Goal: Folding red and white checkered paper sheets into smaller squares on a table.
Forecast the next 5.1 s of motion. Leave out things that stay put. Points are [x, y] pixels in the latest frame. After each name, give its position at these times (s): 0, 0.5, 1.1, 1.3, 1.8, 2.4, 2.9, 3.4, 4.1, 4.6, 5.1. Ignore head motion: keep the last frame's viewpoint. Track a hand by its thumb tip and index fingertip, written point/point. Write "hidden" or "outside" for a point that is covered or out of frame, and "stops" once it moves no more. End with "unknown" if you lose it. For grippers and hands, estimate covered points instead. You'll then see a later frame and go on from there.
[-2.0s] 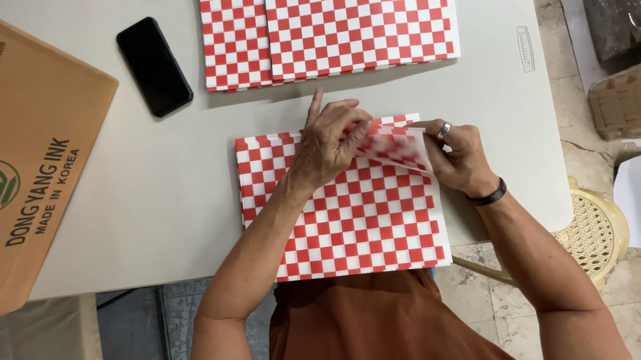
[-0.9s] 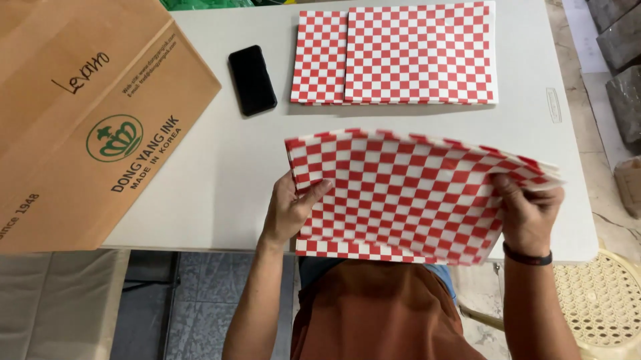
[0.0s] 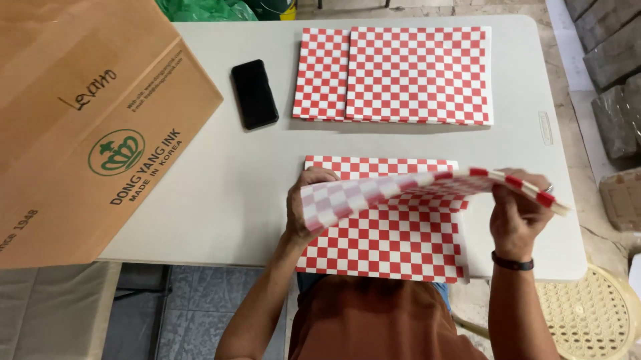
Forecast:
bunch of red and white checkered sheets: [426, 192] [421, 181] [408, 152] [402, 80] [372, 62] [372, 68] [371, 68] [384, 64] [387, 66] [383, 72] [383, 72]
left hand: [348, 210]/[331, 180] [330, 188]/[331, 181] [334, 169]/[338, 160] [320, 99]/[319, 84] [313, 63]/[309, 65] [317, 72]/[310, 76] [309, 71]/[305, 74] [317, 63]/[312, 60] [301, 63]/[300, 45] [321, 195]/[309, 175] [412, 169]/[403, 150]
right hand: [501, 189]/[511, 181] [518, 195]/[528, 183] [492, 164]/[488, 159] [484, 81]/[491, 88] [427, 49]/[430, 44] [435, 58]/[435, 61] [435, 61]/[437, 62] [448, 45]/[453, 45] [449, 43]/[468, 55] [454, 195]/[459, 185] [457, 188]/[462, 182]

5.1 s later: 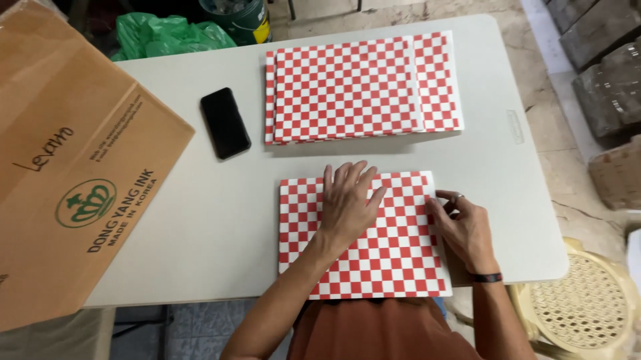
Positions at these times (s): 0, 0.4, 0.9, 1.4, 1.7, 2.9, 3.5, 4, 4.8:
left hand: [384, 190]/[374, 171] [401, 192]/[391, 171] [401, 191]/[394, 169] [396, 195]/[395, 175] [401, 192]/[398, 170] [256, 113]/[236, 98] [246, 108]/[228, 96] [282, 122]/[281, 119] [411, 198]/[396, 170]
right hand: [432, 202]/[438, 194] [423, 206]/[427, 184] [416, 199]/[421, 177] [418, 191]/[418, 190] [420, 192]/[427, 167] [439, 288]/[437, 261] [490, 319]/[532, 271] [495, 311]/[419, 292] [434, 175]/[434, 157]

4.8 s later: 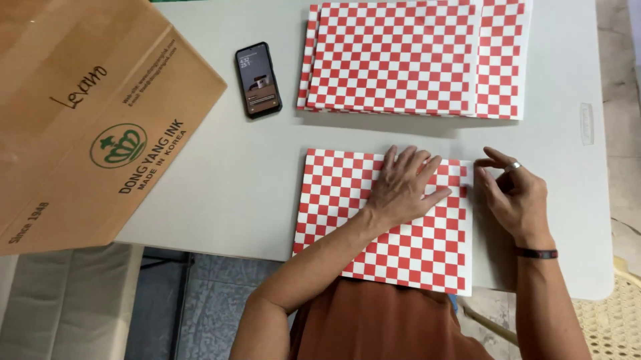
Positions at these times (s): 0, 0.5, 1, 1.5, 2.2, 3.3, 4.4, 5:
left hand: [450, 191]/[440, 158] [447, 193]/[439, 156] [447, 187]/[436, 167] [442, 173]/[424, 180] [440, 174]/[422, 181] [435, 184]/[425, 174] [434, 182]/[433, 159] [436, 187]/[442, 166]
right hand: [484, 169]/[488, 149] [455, 193]/[467, 162] [478, 199]/[477, 158] [482, 190]/[468, 159] [488, 186]/[475, 155] [456, 192]/[469, 205] [453, 184]/[462, 197] [454, 185]/[466, 197]

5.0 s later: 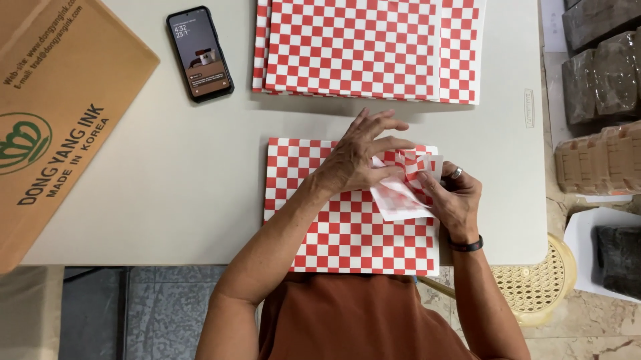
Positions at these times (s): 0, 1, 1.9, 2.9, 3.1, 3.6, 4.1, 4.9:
left hand: [405, 175]/[410, 153] [403, 172]/[393, 158] [411, 178]/[383, 180] [401, 170]/[394, 159] [404, 169]/[402, 141] [397, 171]/[393, 158] [394, 165]/[411, 156] [396, 155]/[376, 175]
right hand: [420, 172]/[431, 183] [425, 169]/[429, 180] [430, 169]/[433, 180] [449, 175]/[430, 150] [448, 183]/[427, 154] [475, 189]/[459, 154] [440, 170]/[428, 177] [445, 173]/[438, 145]

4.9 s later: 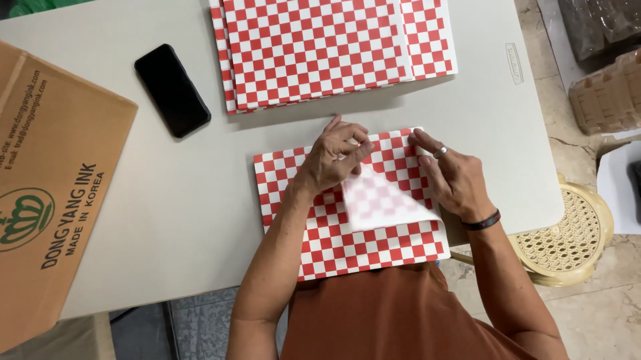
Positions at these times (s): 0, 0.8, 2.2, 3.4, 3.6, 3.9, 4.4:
left hand: [374, 148]/[360, 171] [378, 154]/[363, 164] [316, 161]/[310, 173] [374, 182]/[372, 175] [376, 174]/[383, 163] [362, 147]/[363, 169] [376, 162]/[370, 146]
right hand: [426, 156]/[413, 129] [433, 152]/[414, 128] [295, 203]/[303, 188] [347, 302]/[346, 284] [412, 120]/[399, 108] [429, 153]/[415, 128] [444, 168]/[424, 130]

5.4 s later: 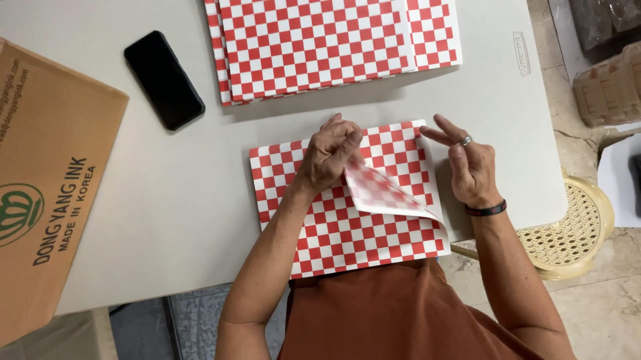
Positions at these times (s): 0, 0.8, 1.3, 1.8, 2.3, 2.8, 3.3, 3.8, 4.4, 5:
left hand: [364, 136]/[359, 163] [356, 134]/[364, 165] [377, 150]/[366, 143] [377, 144]/[364, 165] [363, 136]/[364, 169] [372, 137]/[364, 161] [370, 153]/[382, 120] [378, 155]/[380, 132] [378, 154]/[367, 154] [375, 150]/[373, 159]
right hand: [458, 148]/[437, 116] [450, 144]/[431, 115] [452, 150]/[432, 115] [437, 149]/[419, 120] [449, 146]/[431, 117] [439, 164]/[417, 130] [422, 166]/[423, 151] [412, 162]/[411, 153] [440, 145]/[422, 119] [458, 146]/[437, 113]

